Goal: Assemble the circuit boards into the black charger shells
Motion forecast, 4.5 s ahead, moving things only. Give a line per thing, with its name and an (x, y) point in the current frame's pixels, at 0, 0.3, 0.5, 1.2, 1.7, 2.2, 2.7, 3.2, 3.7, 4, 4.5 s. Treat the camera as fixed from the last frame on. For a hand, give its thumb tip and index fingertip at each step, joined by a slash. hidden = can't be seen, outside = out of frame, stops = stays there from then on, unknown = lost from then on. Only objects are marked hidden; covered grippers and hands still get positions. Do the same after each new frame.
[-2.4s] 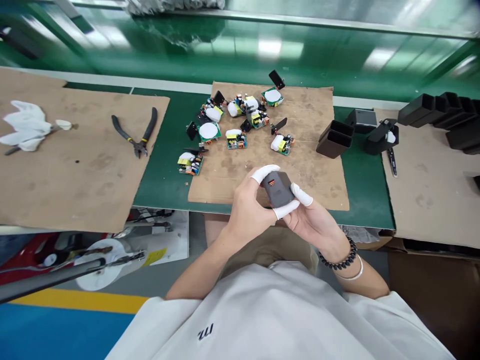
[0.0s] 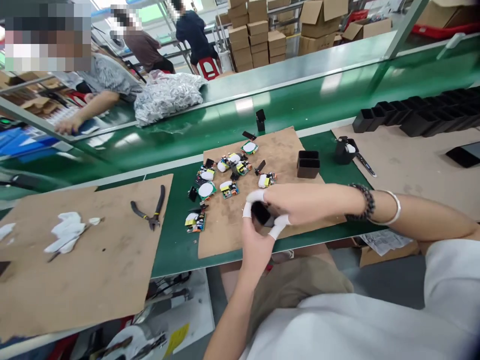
black charger shell: (262, 214) (257, 220) (258, 218) (254, 219) (263, 215) (257, 214) (266, 227) (266, 227) (269, 229) stops
circuit board with plug cap: (266, 181) (267, 182) (265, 182) (266, 174) (275, 208) (294, 199) (289, 206) (277, 226) (278, 226) (278, 226) (281, 229)
left hand: (285, 220)/(254, 197) (275, 224)/(239, 200) (274, 224)/(237, 200) (271, 225)/(247, 203) (280, 224)/(255, 197) (273, 215)/(246, 203) (279, 242)/(255, 209) (273, 239)/(263, 211) (281, 236)/(270, 211) stops
right hand: (276, 213)/(254, 206) (276, 181)/(273, 174) (274, 180)/(268, 177) (270, 175)/(262, 182) (282, 225)/(274, 199) (295, 215)/(292, 193) (291, 221)/(289, 202) (281, 240)/(277, 215) (285, 246)/(279, 217) (284, 245)/(279, 218) (286, 249)/(281, 218)

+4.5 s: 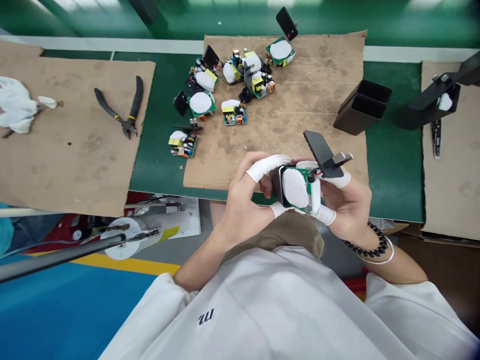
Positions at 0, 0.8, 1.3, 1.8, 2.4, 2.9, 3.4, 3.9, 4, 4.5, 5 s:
black charger shell: (279, 185) (282, 184) (285, 187) (288, 219) (285, 172) (293, 175) (292, 177) (290, 185) (292, 189) (298, 202) (281, 193)
circuit board with plug cap: (297, 188) (295, 186) (285, 179) (283, 211) (289, 161) hidden hidden hidden hidden hidden hidden
left hand: (294, 198)/(291, 162) (300, 198)/(291, 165) (296, 217)/(289, 167) (291, 270)/(303, 212) (290, 179)/(286, 154) (252, 175)/(243, 153) (260, 179)/(255, 154) (277, 184)/(291, 173) (276, 187)/(292, 176) (295, 212)/(311, 197) (303, 217)/(306, 196)
right hand: (295, 214)/(303, 174) (289, 210)/(294, 178) (303, 204)/(312, 141) (310, 194)/(311, 180) (296, 178)/(286, 174) (297, 183)/(297, 171) (292, 184)/(287, 176) (304, 191)/(286, 185) (301, 192)/(287, 185) (319, 221)/(324, 224) (291, 220)/(300, 204)

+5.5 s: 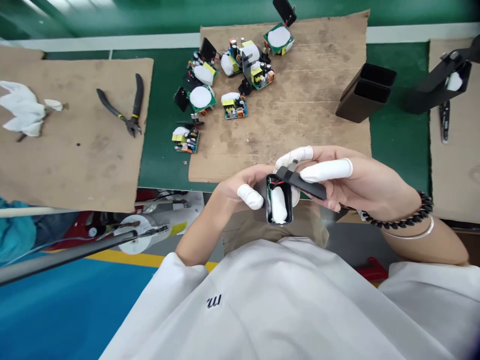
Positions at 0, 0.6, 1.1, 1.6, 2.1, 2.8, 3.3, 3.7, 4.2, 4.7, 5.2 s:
black charger shell: (279, 200) (270, 212) (286, 206) (281, 239) (280, 142) (296, 137) (296, 137) (340, 97) (422, 20) (410, 78) (410, 78)
circuit board with plug cap: (279, 203) (265, 216) hidden hidden hidden hidden hidden hidden hidden hidden hidden
circuit board with plug cap: (279, 40) (279, 40) (279, 40) (279, 40) (278, 32) (403, 136) (380, 165) (395, 165) (394, 169) (390, 169) outside
black charger shell: (364, 100) (364, 100) (364, 100) (364, 100) (364, 100) (364, 100) (363, 126) (366, 126) (376, 131) stops
black charger shell: (377, 76) (377, 76) (377, 76) (377, 76) (377, 76) (377, 76) (377, 76) (377, 76) (377, 76) (375, 86) (304, 138)
left hand: (265, 209)/(297, 198) (245, 219)/(281, 204) (309, 235)/(307, 206) (306, 269)/(299, 256) (276, 126)/(272, 109) (288, 124)/(295, 99) (341, 112)/(353, 121) (339, 153)/(367, 91) (412, 66)/(469, 5) (365, 104)/(375, 87) (312, 151)/(311, 97)
right hand: (295, 179)/(279, 171) (275, 185)/(260, 184) (304, 218)/(323, 218) (309, 268)/(331, 268) (294, 52)/(277, 30) (388, 152)/(410, 110) (383, 175)/(379, 166) (388, 170)/(392, 163) (388, 174)/(384, 156) (402, 174)/(396, 172) outside/(441, 142)

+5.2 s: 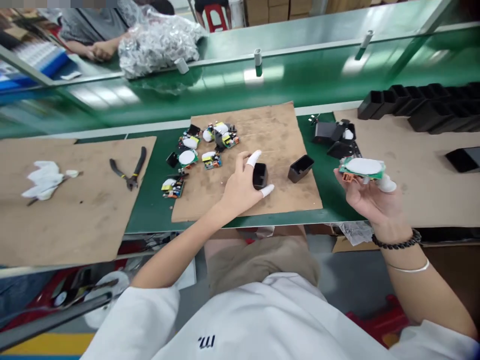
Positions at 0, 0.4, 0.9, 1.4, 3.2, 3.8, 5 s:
circuit board with plug cap: (362, 169) (317, 181) (263, 205) (262, 209) hidden (243, 206) (240, 191)
black charger shell: (259, 176) (265, 183) (260, 195) (262, 196) (262, 203) (260, 203) (251, 194)
left hand: (268, 185)/(259, 150) (270, 200)/(270, 169) (275, 215)/(281, 177) (291, 224)/(290, 175) (273, 218)/(278, 188) (270, 222)/(271, 190) (261, 211)/(257, 177)
right hand: (364, 169)/(344, 169) (323, 186)/(313, 167) (281, 216)/(299, 178) (286, 214)/(303, 181) unknown

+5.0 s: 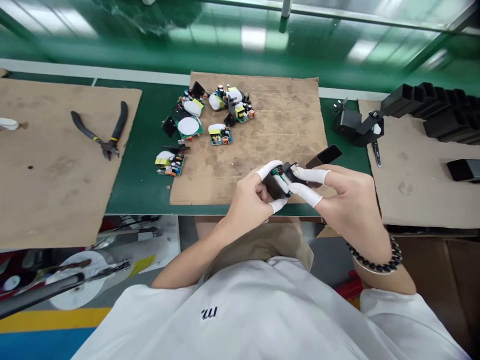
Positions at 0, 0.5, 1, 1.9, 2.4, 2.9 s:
circuit board with plug cap: (282, 180) hidden hidden hidden hidden (259, 185)
black charger shell: (277, 183) (276, 178) (279, 185) (274, 182) (269, 179) (252, 174)
left hand: (284, 201)/(280, 163) (267, 193)/(267, 167) (236, 180)/(234, 163) (295, 195)/(278, 161) (290, 192)/(268, 157) (239, 151)/(253, 160)
right hand: (293, 182)/(290, 174) (274, 187)/(269, 177) (281, 190)/(274, 182) (286, 175)/(272, 178) (280, 177)/(281, 179) (277, 186)/(282, 183)

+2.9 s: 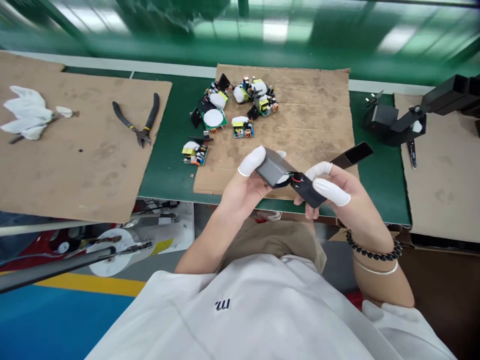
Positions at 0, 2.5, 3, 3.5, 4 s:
black charger shell: (274, 169) (307, 10) stops
bunch of black charger shells: (454, 95) outside (300, 117) (311, 108) (311, 108)
left hand: (268, 143)/(279, 154) (287, 194)/(296, 189) (289, 193)/(297, 188) (293, 191)/(297, 192) (298, 191)/(300, 193)
right hand: (305, 181)/(308, 180) outside (306, 123)/(287, 107) outside outside

